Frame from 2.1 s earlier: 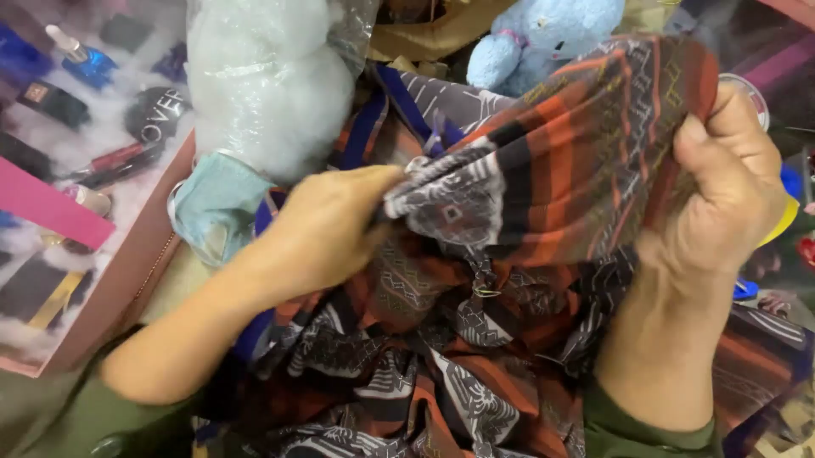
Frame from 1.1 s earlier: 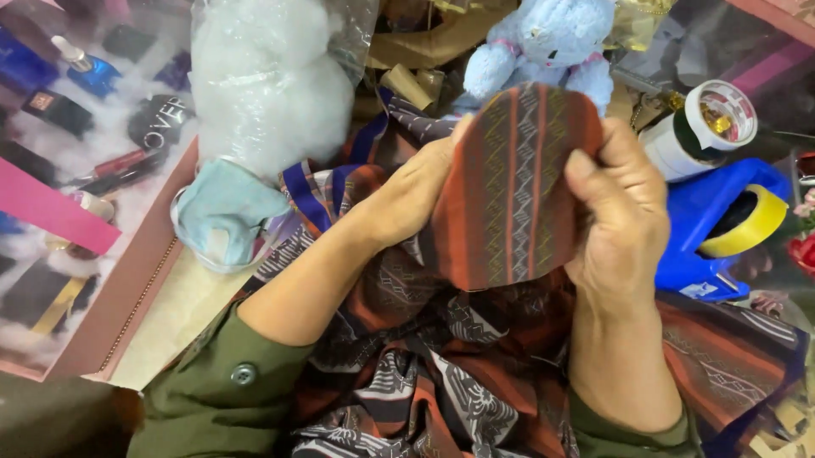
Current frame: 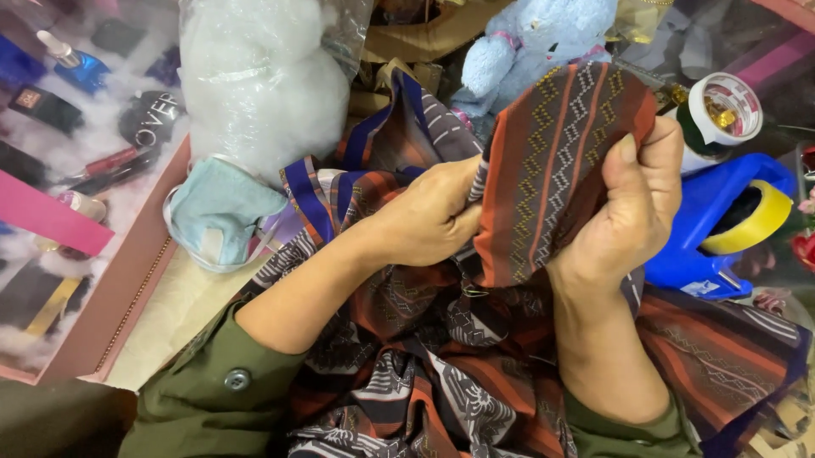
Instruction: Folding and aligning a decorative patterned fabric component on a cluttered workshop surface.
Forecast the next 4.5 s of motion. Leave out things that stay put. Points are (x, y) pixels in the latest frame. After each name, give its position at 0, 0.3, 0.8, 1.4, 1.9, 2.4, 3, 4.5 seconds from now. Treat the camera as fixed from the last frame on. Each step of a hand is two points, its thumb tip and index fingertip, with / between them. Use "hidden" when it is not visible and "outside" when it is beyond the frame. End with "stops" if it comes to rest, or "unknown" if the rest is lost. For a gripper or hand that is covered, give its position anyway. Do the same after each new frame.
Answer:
brown and orange patterned fabric: (484, 274) (483, 274) (484, 280) (480, 254) (482, 267) (470, 255) stops
left hand: (498, 194)/(515, 193) (500, 206)/(480, 204) (481, 234)/(506, 198) (447, 197)/(471, 76) (499, 187)/(516, 169) (477, 158)/(501, 144) (433, 131)/(456, 120) (466, 134)/(491, 112)
right hand: (622, 145)/(614, 133) (619, 145)/(607, 127) (691, 171)/(680, 135) (716, 116)/(708, 118) (685, 129)/(673, 106) (563, 172)/(544, 146) (547, 170)/(532, 161) (468, 193)/(474, 135)

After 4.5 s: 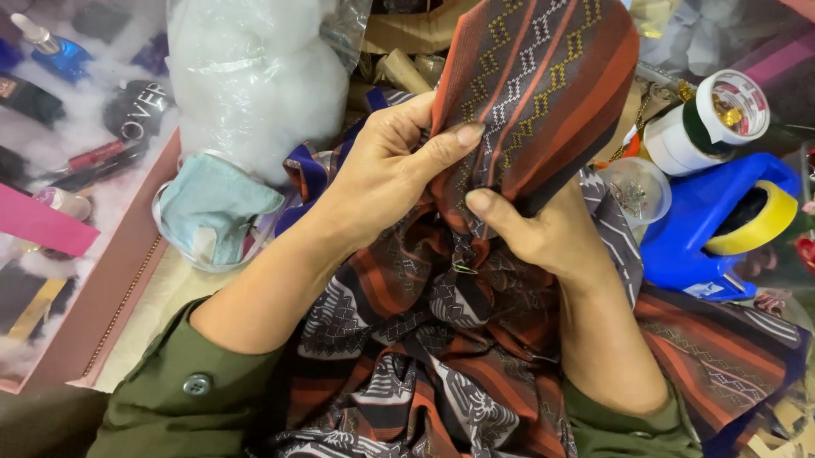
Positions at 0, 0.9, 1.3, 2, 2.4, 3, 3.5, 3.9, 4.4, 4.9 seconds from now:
brown and orange patterned fabric: (471, 257) (468, 259) (467, 257) (472, 259) (475, 259) (477, 275) (468, 293) (473, 277) (470, 274) (471, 271)
left hand: (478, 130)/(503, 106) (490, 143)/(512, 122) (486, 143)/(524, 128) (441, 178)/(452, 155) (462, 153)/(448, 152) (463, 244)/outside (529, 281)/(541, 167) (505, 230)/(503, 232) (494, 200)/(509, 184) (466, 211)/(482, 205)
right hand: (476, 191)/(482, 130) (525, 158)/(540, 134) (544, 158)/(533, 140) (626, 132)/(644, 80) (622, 135)/(623, 79) (588, 164)/(577, 142) (577, 172)/(568, 128) (545, 149)/(528, 106) (494, 181)/(487, 117) (516, 195)/(499, 149)

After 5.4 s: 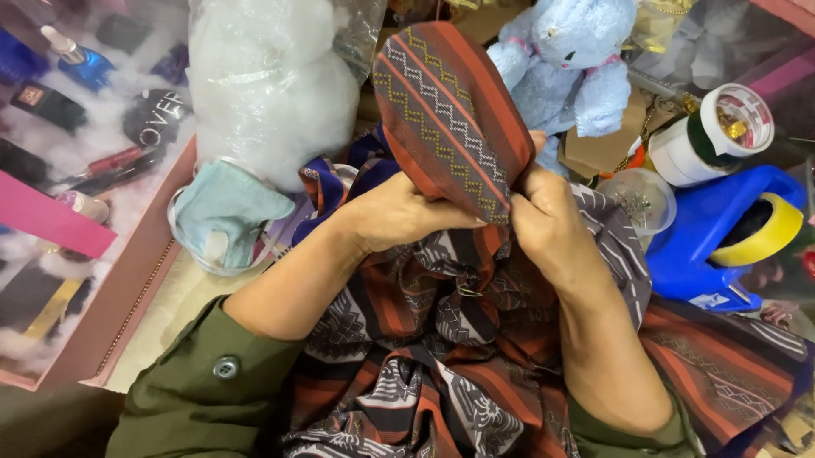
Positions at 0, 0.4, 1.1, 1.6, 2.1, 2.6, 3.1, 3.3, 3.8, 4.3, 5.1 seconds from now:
brown and orange patterned fabric: (474, 275) (475, 272) (472, 286) (476, 293) (476, 299) (490, 297) (485, 264) (502, 261) (505, 269) stops
left hand: (487, 212)/(502, 183) (464, 192)/(473, 164) (464, 227)/(481, 221) (447, 233)/(462, 218) (468, 254)/(477, 253) (513, 257)/(518, 256) (500, 203)/(536, 195) (524, 216)/(538, 210) (545, 165)/(564, 138) (520, 187)/(532, 160) (571, 154)/(556, 20)
right hand: (512, 207)/(483, 190) (512, 208)/(517, 192) (548, 173)/(531, 147) (549, 168)/(520, 162) (570, 169)/(521, 193) (635, 144)/(648, 94) (739, 99)/(717, 42) (782, 84)/(776, 25) (698, 91)/(687, 60) (681, 102)/(705, 63) (667, 107)/(705, 49)

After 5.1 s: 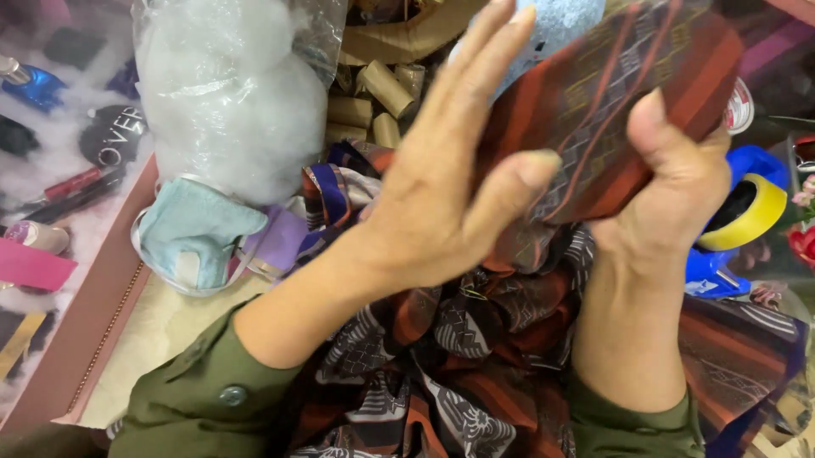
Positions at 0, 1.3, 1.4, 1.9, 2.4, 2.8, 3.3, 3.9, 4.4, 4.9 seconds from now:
brown and orange patterned fabric: (484, 282) (481, 292) (478, 289) (468, 271) (455, 273) (457, 277) (468, 280) (473, 286) (470, 291) (470, 295)
left hand: (541, 163)/(517, 20) (547, 240)/(565, 231) (544, 234)/(545, 224) (490, 153)/(498, 144) (491, 155)/(519, 145) (500, 173)/(496, 159) (506, 178)/(502, 203) (520, 219)/(505, 241) (516, 249)/(504, 264) (522, 269)/(504, 284)
right hand: (643, 102)/(679, 38) (612, 108)/(627, 82) (602, 109)/(634, 68) (495, 193)/(483, 179) (477, 213)/(477, 210) (481, 222)/(472, 215) (573, 167)/(564, 175) (549, 179)/(541, 141) (535, 210)/(518, 181) (515, 201)/(510, 200)

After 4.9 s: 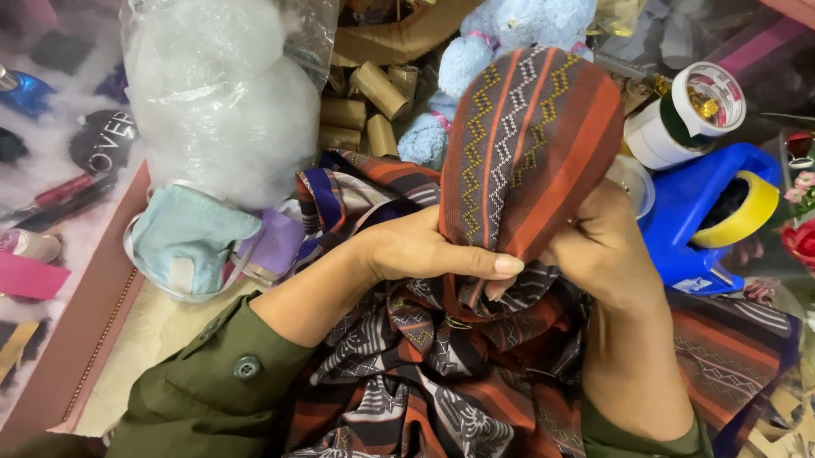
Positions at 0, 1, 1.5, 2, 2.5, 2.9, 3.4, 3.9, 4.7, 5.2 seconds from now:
brown and orange patterned fabric: (466, 299) (466, 292) (465, 287) (453, 286) (462, 288) (466, 286) (466, 286) (466, 285) (456, 281) (442, 282)
left hand: (518, 272)/(500, 288) (517, 230)/(539, 195) (493, 171)/(516, 158) (467, 148)/(502, 150) (501, 211)/(515, 182) (471, 158)/(502, 167) (493, 174)/(511, 159) (508, 206)/(511, 169) (468, 125)/(472, 117) (468, 134)/(497, 144)
right hand: (511, 203)/(505, 203) (615, 158)/(602, 103) (567, 149)/(575, 154) (465, 227)/(462, 215) (491, 211)/(519, 205) (518, 195)/(526, 204) (536, 172)/(548, 153) (521, 165)/(522, 180) (468, 195)/(506, 141) (467, 244)/(465, 254)

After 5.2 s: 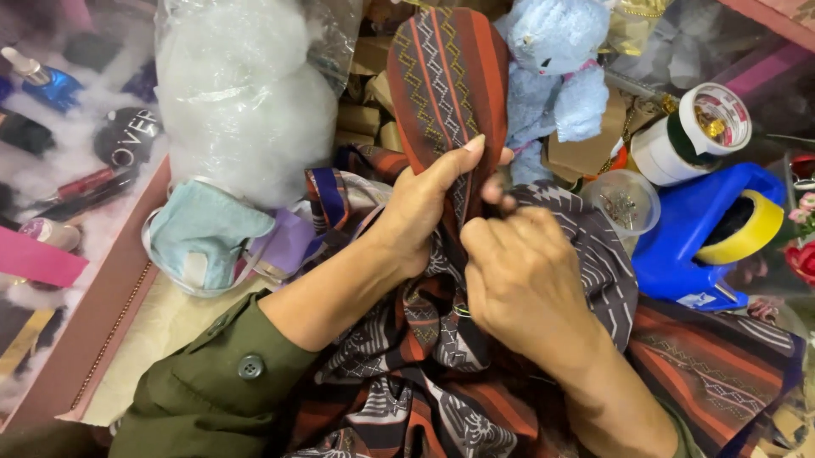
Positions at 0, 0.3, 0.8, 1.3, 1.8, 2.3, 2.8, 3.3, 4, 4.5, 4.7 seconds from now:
brown and orange patterned fabric: (452, 286) (447, 291) (473, 293) (474, 295) (479, 296) (475, 296) (476, 293) (470, 297) (469, 309) stops
left hand: (483, 144)/(510, 155) (511, 199)/(507, 185) (525, 233)/(519, 214) (530, 248)/(523, 216) (534, 247)/(523, 243) (543, 245)/(523, 241) (544, 244)/(537, 222) (523, 243)/(505, 235) (530, 255)/(489, 226) (547, 263)/(513, 197) (554, 254)/(508, 237)
right hand: (477, 250)/(475, 260) (466, 276)/(478, 286) (589, 177)/(610, 113) (573, 168)/(567, 145) (589, 146)/(589, 127) (571, 142)/(581, 145) (590, 151)/(574, 123) (588, 136)/(588, 118) (595, 133)/(592, 150) (610, 153)/(601, 154) (589, 159)/(593, 140)

